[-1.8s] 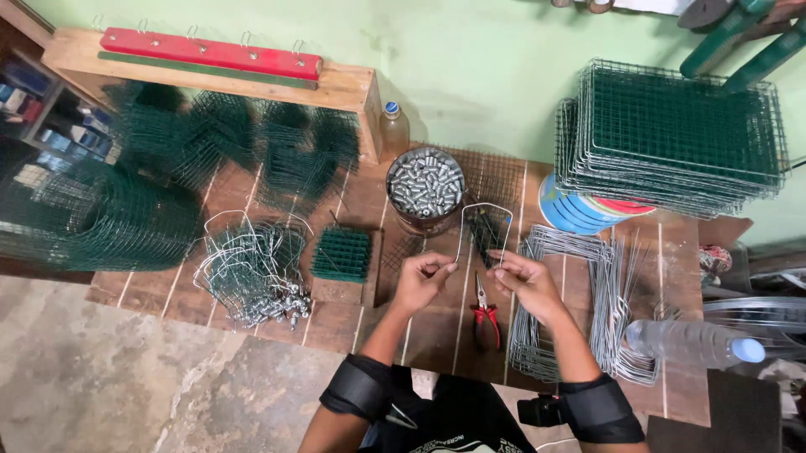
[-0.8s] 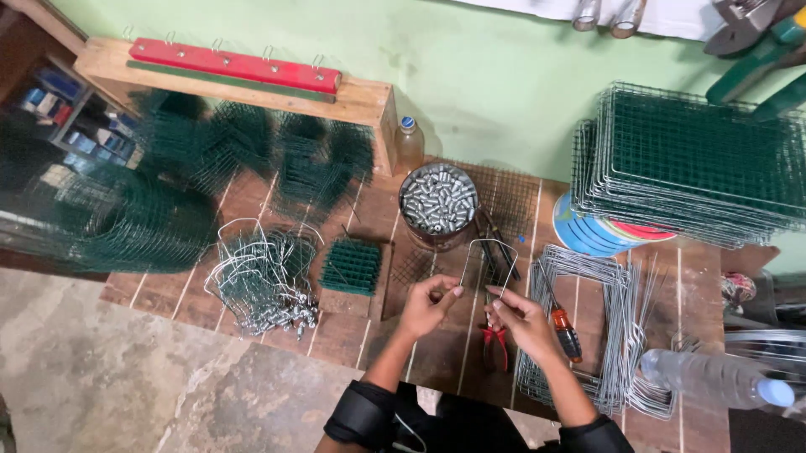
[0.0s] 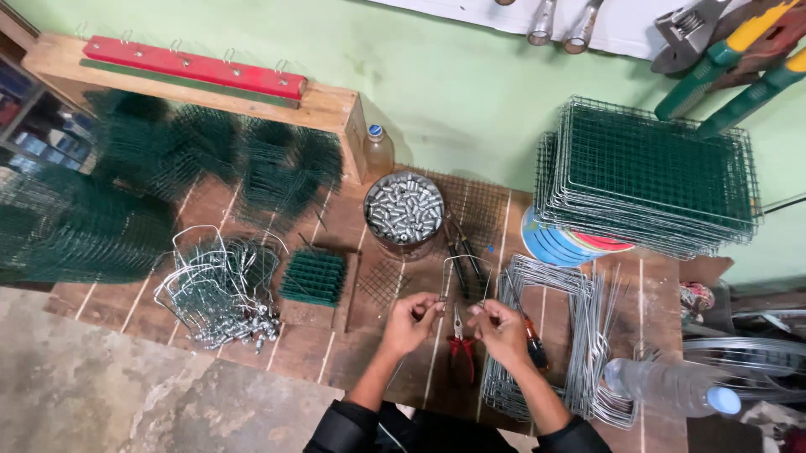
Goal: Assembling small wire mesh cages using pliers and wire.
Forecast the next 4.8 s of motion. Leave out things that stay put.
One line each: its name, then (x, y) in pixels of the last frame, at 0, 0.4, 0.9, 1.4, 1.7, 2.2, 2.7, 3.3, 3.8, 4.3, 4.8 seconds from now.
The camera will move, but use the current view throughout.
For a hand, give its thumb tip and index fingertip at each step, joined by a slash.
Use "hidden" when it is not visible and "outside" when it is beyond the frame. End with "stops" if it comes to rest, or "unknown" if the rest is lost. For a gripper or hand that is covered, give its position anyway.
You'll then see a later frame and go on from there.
bent wire frame with small mesh piece: (463, 282) (467, 289) (437, 281) (414, 280) (422, 307) (410, 336) (392, 372) (418, 391) (400, 390) (394, 386) (375, 370)
left hand: (439, 307)/(440, 302) (447, 309)/(441, 309) (416, 294)/(425, 283) (400, 295)/(403, 282) (397, 300)/(413, 297) (413, 317)/(430, 330) (423, 374)/(420, 374) (428, 348)/(433, 346) (419, 341)/(435, 348) (417, 340)/(435, 350) (408, 320)/(429, 330)
right hand: (474, 311)/(470, 314) (482, 315)/(475, 320) (455, 305)/(451, 312) (455, 299)/(453, 302) (466, 319)/(466, 319) (433, 330)/(430, 327) (514, 338)/(532, 324) (519, 352)/(535, 338) (533, 355)/(541, 337) (529, 354)/(547, 340) (519, 361)/(531, 336)

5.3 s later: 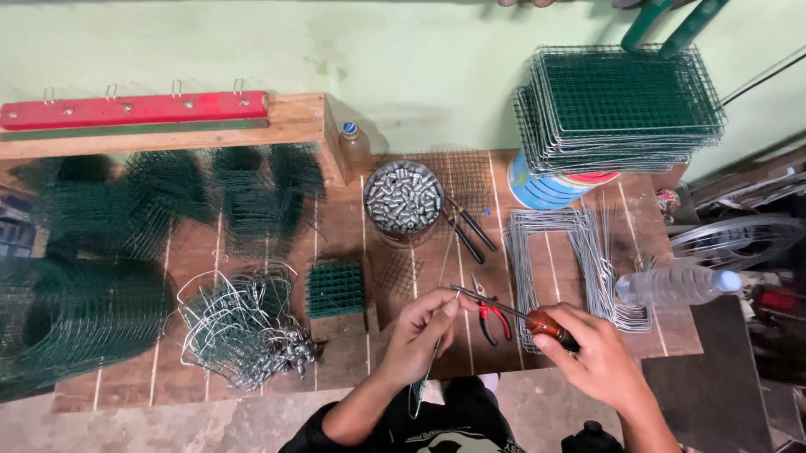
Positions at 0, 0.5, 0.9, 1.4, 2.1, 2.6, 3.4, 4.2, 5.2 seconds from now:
bent wire frame with small mesh piece: (428, 352) (417, 339) (413, 327) (411, 314) (394, 306) (388, 301) (431, 308) (411, 287) (401, 278)
screwdriver with orange and black handle: (535, 322) (545, 327) (554, 335) (556, 349) (544, 352) (543, 376) (580, 363) (566, 339) (553, 350)
left hand: (452, 305)/(472, 309) (452, 311)/(469, 311) (458, 328)/(474, 320) (455, 350)/(472, 342) (440, 360)/(446, 347) (431, 365)/(444, 364) (486, 361)/(497, 360) (487, 332)/(489, 338) (489, 340)/(477, 321)
right hand: (537, 339)/(538, 320) (546, 345)/(545, 320) (556, 357)/(554, 321) (557, 373)/(550, 327) (551, 377)/(542, 333) (557, 399)/(547, 359) (600, 383)/(589, 346) (587, 353)/(569, 321) (565, 373)/(553, 356)

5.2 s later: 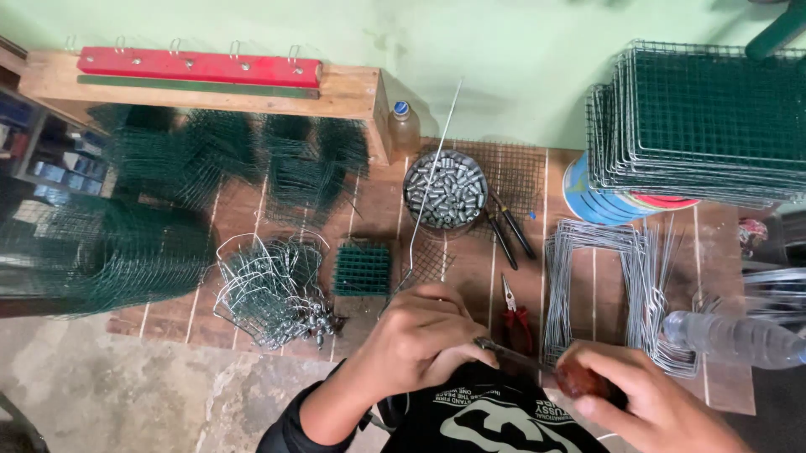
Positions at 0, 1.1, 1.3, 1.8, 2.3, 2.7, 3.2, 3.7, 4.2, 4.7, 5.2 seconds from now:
bent wire frame with small mesh piece: (409, 274) (438, 257) (432, 259) (433, 256) (477, 265) (496, 267) (481, 273) (456, 275) (453, 277) (450, 281) (460, 280)
screwdriver with orange and black handle: (567, 376) (593, 381) (590, 368) (573, 349) (579, 393) (591, 393) (590, 408) (598, 410) (594, 393) (597, 379) (597, 388)
left hand: (491, 361)/(482, 338) (522, 370)/(508, 346) (517, 353)/(508, 340) (511, 326)/(502, 320) (521, 367)/(512, 348) (542, 358)/(548, 334) (532, 384)/(545, 359) (529, 384)/(535, 349) (529, 382)/(517, 358) (531, 379)/(517, 356) (540, 385)/(525, 358)
right hand: (573, 406)/(565, 382) (595, 400)/(604, 357) (586, 378)/(608, 348) (565, 359)/(588, 332) (589, 419)/(584, 379) (604, 421)/(595, 377) (607, 439)/(594, 389) (614, 437)/(600, 386) (601, 418)/(602, 368) (590, 390)/(601, 359) (594, 411)/(591, 372)

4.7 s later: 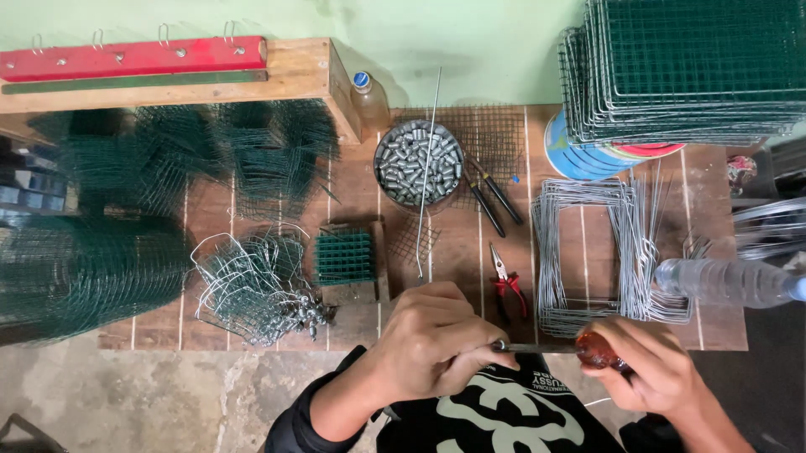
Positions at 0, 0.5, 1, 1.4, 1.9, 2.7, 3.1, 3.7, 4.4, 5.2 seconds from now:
bent wire frame with small mesh piece: (421, 273) (430, 271) (441, 262) (442, 257) (438, 261) (451, 257) (451, 259) (444, 260) (470, 247) (490, 251)
screwdriver with orange and black handle: (587, 349) (587, 358) (586, 353) (583, 345) (585, 331) (582, 340) (593, 340) (589, 322) (598, 326) (603, 340)
left hand: (512, 366)/(496, 344) (521, 373)/(505, 345) (526, 367)/(506, 337) (522, 359)/(497, 341) (521, 337)/(506, 324) (521, 336)/(509, 321) (523, 361)/(515, 337) (488, 330)/(507, 315) (532, 333)/(538, 311) (544, 345)/(563, 329)
right hand: (581, 360)/(590, 327) (585, 382)/(580, 343) (585, 374)/(593, 335) (576, 351)/(587, 326) (583, 321)/(603, 301) (581, 349)/(594, 324) (604, 326)/(618, 315) (601, 309)/(612, 303) (599, 319)/(615, 307) (609, 334)/(621, 324)

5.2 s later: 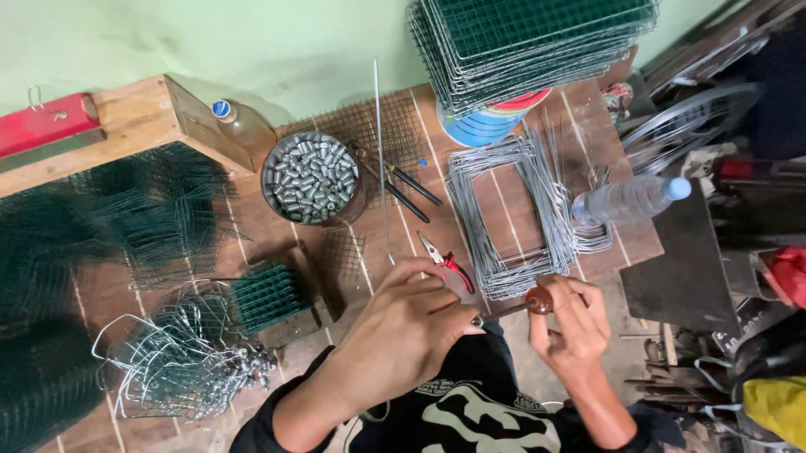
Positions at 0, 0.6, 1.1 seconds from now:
bent wire frame with small mesh piece: (392, 259) (344, 293) (334, 302)
screwdriver with orange and black handle: (533, 302) (511, 266) (490, 226)
left hand: (466, 334)/(478, 313) (425, 343)/(422, 327) (398, 362)/(415, 342)
right hand: (538, 295)/(543, 282) (506, 278)/(517, 268) (491, 242)/(494, 211)

